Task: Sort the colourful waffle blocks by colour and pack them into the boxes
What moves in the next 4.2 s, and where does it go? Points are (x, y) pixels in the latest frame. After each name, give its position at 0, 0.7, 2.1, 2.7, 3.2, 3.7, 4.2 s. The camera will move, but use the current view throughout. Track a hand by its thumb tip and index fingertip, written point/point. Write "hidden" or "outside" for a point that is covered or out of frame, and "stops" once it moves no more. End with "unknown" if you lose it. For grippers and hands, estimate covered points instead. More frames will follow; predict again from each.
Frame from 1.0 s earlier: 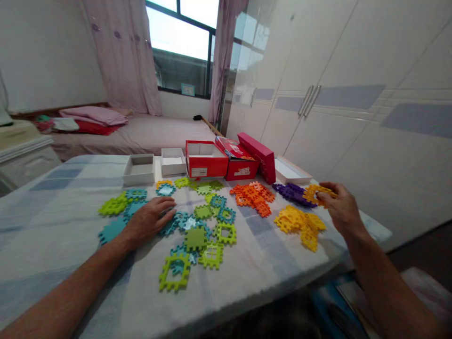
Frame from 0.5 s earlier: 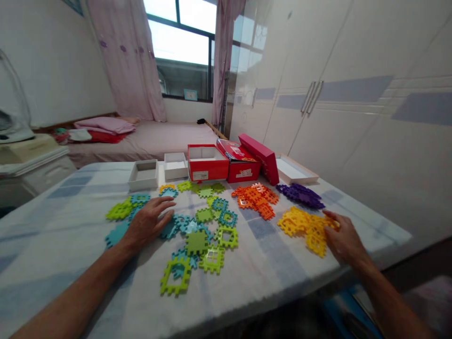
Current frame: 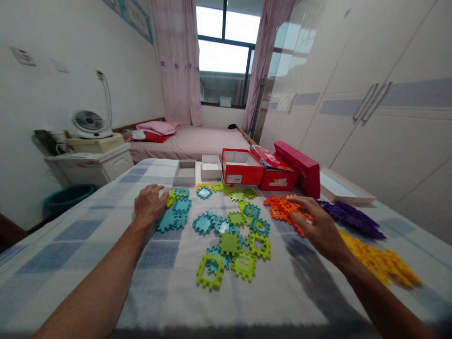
yellow waffle block: (203, 186) (203, 196) hidden hidden hidden hidden hidden
teal cut-out waffle block: (260, 227) (260, 227) (260, 227) (260, 227) (259, 223) (259, 220) (250, 215)
green cut-out waffle block: (170, 198) (176, 197) (189, 199) (192, 198) stops
left hand: (167, 190)/(165, 188) (180, 196)/(182, 194) (194, 200)/(191, 195) (192, 197)/(193, 194) (189, 197)/(190, 193) (192, 198)/(193, 199) (208, 208)/(204, 204)
right hand: (293, 212)/(287, 202) (203, 188)/(201, 183) (363, 230)/(359, 230) (240, 200)/(244, 194) (242, 203)/(240, 197) (256, 226)/(253, 212) (254, 207)/(253, 208)

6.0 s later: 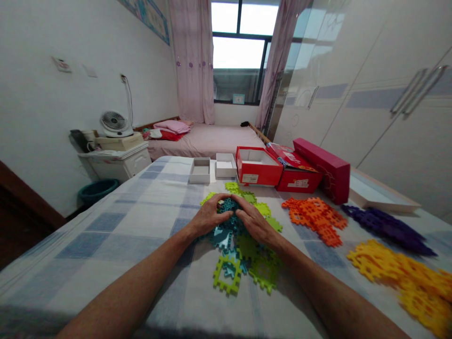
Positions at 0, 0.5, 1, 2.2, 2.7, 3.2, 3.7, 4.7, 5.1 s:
bunch of teal waffle blocks: (226, 207) (204, 186) (190, 195) (194, 197) stops
green waffle block: (261, 222) (261, 222) (261, 222) hidden hidden hidden hidden (259, 211) (272, 206)
left hand: (230, 212)/(233, 197) (202, 187)/(200, 179) (185, 188)/(184, 186) (195, 192)/(191, 186) stops
right hand: (238, 210)/(228, 195) (237, 215)/(234, 211) (225, 245)/(222, 223) (214, 194)/(209, 188) (229, 197)/(225, 198) (229, 206)/(229, 198) (214, 205)/(211, 195) (261, 213)/(253, 212) (256, 246)/(240, 221)

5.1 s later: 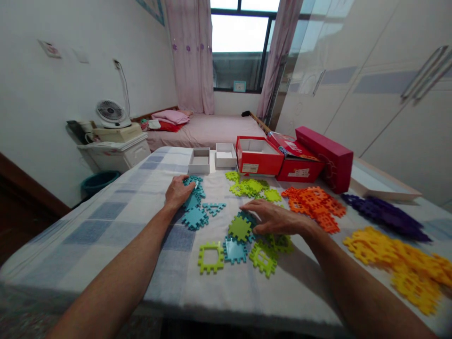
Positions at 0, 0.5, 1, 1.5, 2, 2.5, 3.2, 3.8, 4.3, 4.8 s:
green open-frame waffle block: (211, 257) (211, 257) (211, 257) (211, 257) (211, 257) (211, 257) (211, 257) (209, 256) (256, 192) hidden
solid teal waffle block: (235, 250) (235, 250) (235, 250) (235, 250) (235, 250) (235, 250) (235, 250) (235, 250) (235, 250) (242, 225)
solid green waffle block: (240, 228) (240, 228) (240, 228) (236, 229) (254, 201) (255, 200) hidden hidden hidden hidden
green window waffle block: (263, 258) (263, 258) (263, 258) (263, 258) (263, 258) (263, 228) hidden hidden hidden hidden
green arch-frame waffle block: (280, 241) (280, 241) (280, 241) (280, 241) (280, 241) (277, 232) (273, 222) (267, 213) hidden hidden
teal cut-out waffle block: (250, 221) (255, 212) (211, 208) hidden hidden hidden hidden hidden hidden hidden
left hand: (193, 182)/(189, 177) (193, 182)/(189, 177) (194, 182)/(190, 177) (194, 182)/(191, 177) (194, 183)/(191, 177) (195, 182)/(191, 177) (194, 183)/(191, 178) (195, 183)/(191, 177) (195, 183)/(191, 177) (209, 188)/(207, 183)
right hand: (255, 233)/(240, 209) (262, 211)/(256, 205) (217, 200)/(217, 191) (242, 238)/(233, 225) (257, 217)/(250, 201) (258, 234)/(247, 219) (269, 228)/(270, 217) (207, 278)/(209, 244) (249, 196)/(253, 178) (239, 234)/(239, 216)

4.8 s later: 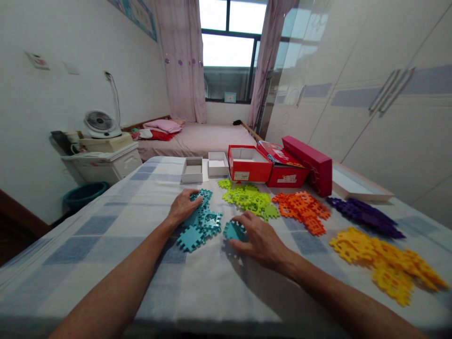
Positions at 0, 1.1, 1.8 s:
solid teal waffle block: (234, 232) (218, 221) (218, 221)
left hand: (201, 197)/(199, 192) (216, 196)/(215, 198) (187, 279)/(199, 222)
right hand: (232, 241)/(231, 223) (256, 218)/(250, 217) (258, 215)/(252, 215)

